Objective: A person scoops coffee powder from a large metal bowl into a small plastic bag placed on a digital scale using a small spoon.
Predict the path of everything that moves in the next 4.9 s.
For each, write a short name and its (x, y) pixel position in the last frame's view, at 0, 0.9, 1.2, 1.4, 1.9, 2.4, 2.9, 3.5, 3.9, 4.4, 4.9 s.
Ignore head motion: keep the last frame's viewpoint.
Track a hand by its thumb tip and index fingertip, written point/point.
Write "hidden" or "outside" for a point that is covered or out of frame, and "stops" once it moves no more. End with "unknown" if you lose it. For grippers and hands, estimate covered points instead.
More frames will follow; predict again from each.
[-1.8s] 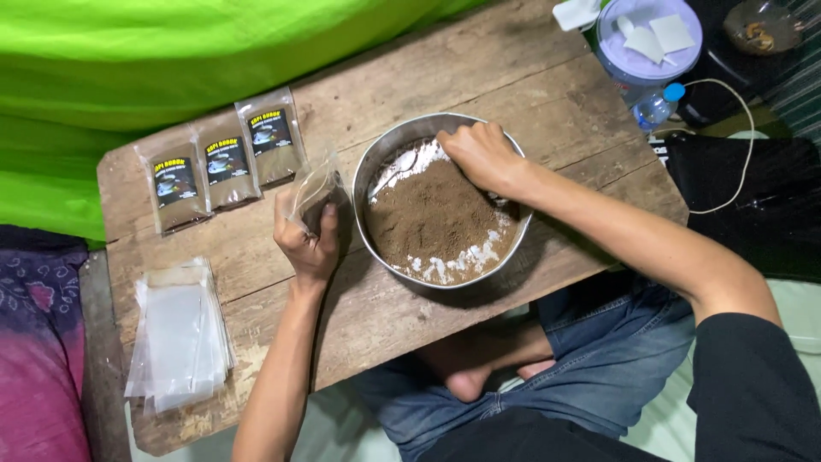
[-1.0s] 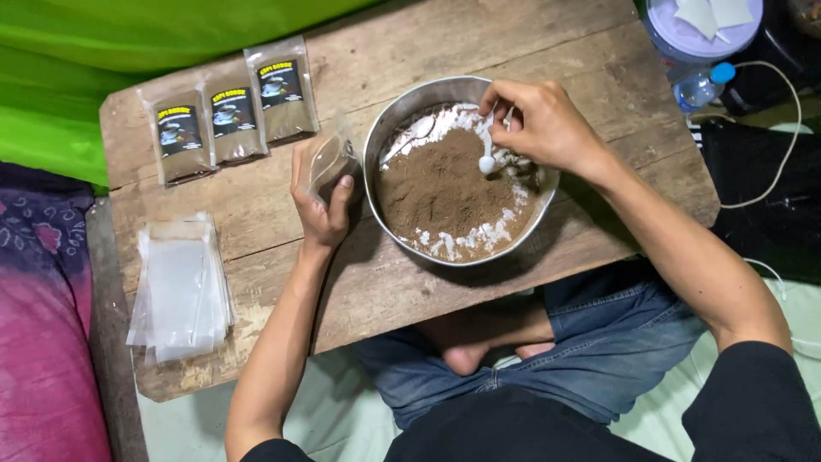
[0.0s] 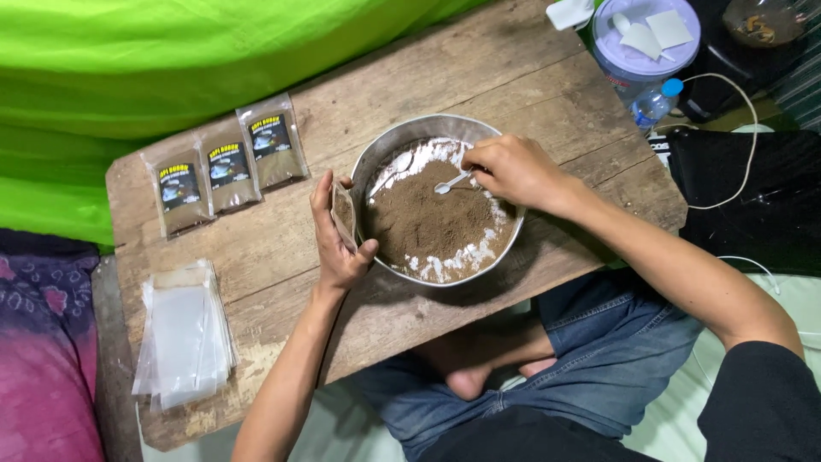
small white plastic spoon: (455, 180) (455, 188) (453, 187) (447, 183) (390, 191) (367, 201) (440, 173) (454, 206) (449, 191) (391, 192) (365, 209)
clear plastic pouch with coffee powder: (344, 216) (358, 224) (356, 225) (355, 225) (356, 227) stops
left hand: (384, 241)/(331, 171) (396, 255)/(341, 178) (396, 255)/(341, 183) (393, 262)/(337, 182) (396, 259)/(340, 184) (399, 255)/(339, 181) (399, 258)/(339, 181) (400, 254)/(338, 183) (399, 254)/(339, 181) (394, 252)/(342, 184) (403, 255)/(340, 182)
right hand: (478, 172)/(467, 166) (476, 185)/(471, 184) (475, 179)/(467, 179) (475, 172)/(464, 171) (423, 171)/(411, 171) (393, 192)/(393, 199) (471, 166)/(458, 160) (479, 202)/(468, 202) (479, 179)/(465, 181) (421, 177)/(410, 180) (406, 206)/(393, 211)

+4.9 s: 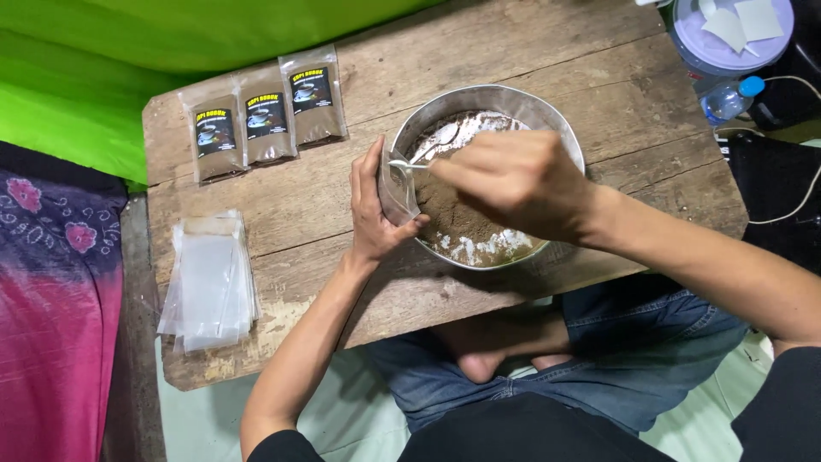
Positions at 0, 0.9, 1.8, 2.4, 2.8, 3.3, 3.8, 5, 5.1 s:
small white plastic spoon: (410, 166) (510, 179) (419, 166) (516, 178) (500, 196) (513, 166) (440, 158) (507, 176) (509, 169)
right hand: (456, 167)/(441, 171) (535, 179)/(523, 177) (450, 168)/(435, 167) (551, 169)/(537, 168) (520, 193)/(509, 189) (546, 158)/(532, 154) (482, 148)/(461, 145) (532, 175)/(517, 172) (539, 168)/(525, 166)

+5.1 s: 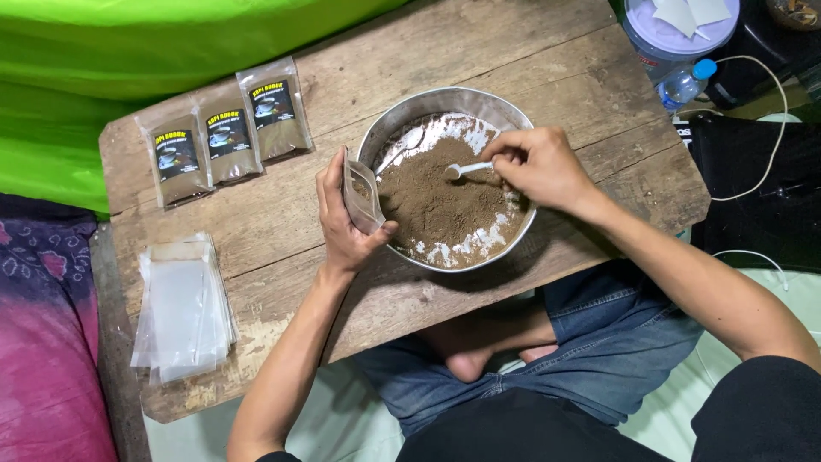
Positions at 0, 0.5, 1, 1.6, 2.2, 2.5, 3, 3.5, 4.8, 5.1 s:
small white plastic spoon: (472, 168) (435, 166) (364, 181) (447, 148) (449, 161) (452, 148) (402, 168) (432, 161) (450, 154) (443, 157)
right hand: (501, 165)/(487, 164) (474, 151)/(461, 146) (392, 185)/(382, 187) (480, 153)/(462, 146) (477, 165)/(463, 160) (484, 140)/(470, 133) (444, 164)/(425, 152) (470, 162)/(454, 158) (480, 148)/(466, 140) (479, 148)/(462, 141)

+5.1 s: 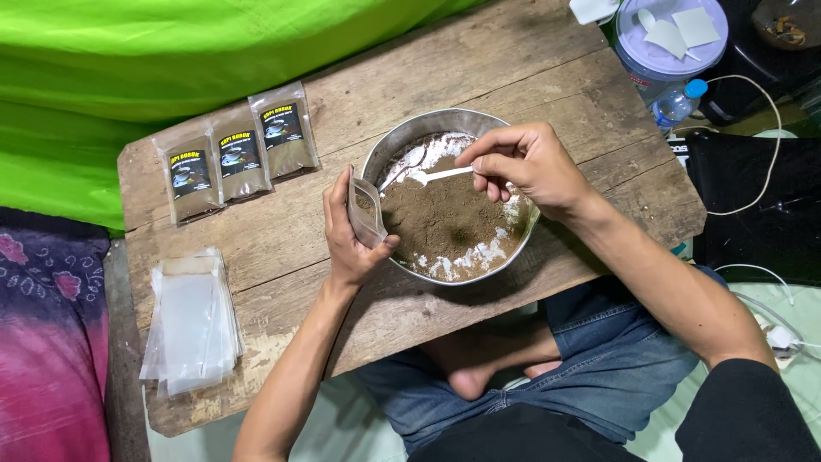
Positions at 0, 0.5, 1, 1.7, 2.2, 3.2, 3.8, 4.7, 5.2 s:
small white plastic spoon: (444, 173) (418, 185) (406, 182) (399, 183) (381, 194) (467, 182) (414, 185) (439, 166) (447, 208)
right hand: (477, 165)/(461, 158) (454, 172)/(438, 165) (444, 169)/(428, 164) (438, 175)/(419, 170) (427, 220)/(411, 198) (496, 181)/(480, 178) (451, 169)/(434, 164) (476, 167)/(458, 164) (471, 206)/(461, 200)

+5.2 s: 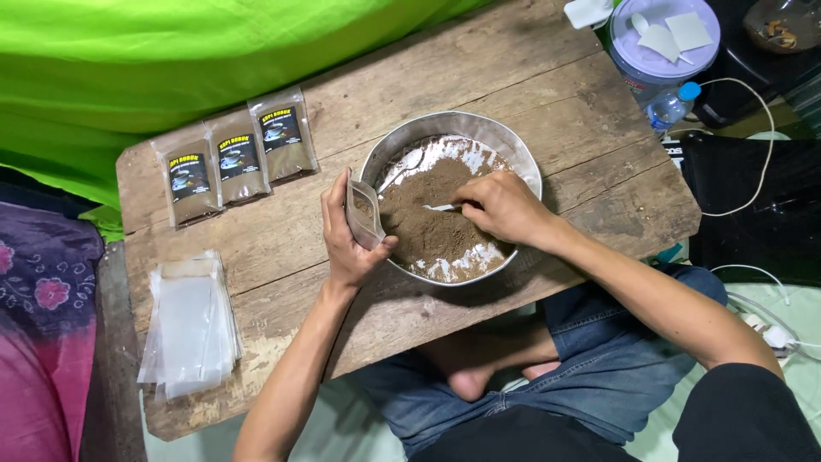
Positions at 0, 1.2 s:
small white plastic spoon: (443, 208) (424, 184)
right hand: (466, 206)/(456, 200) (460, 172)/(443, 165)

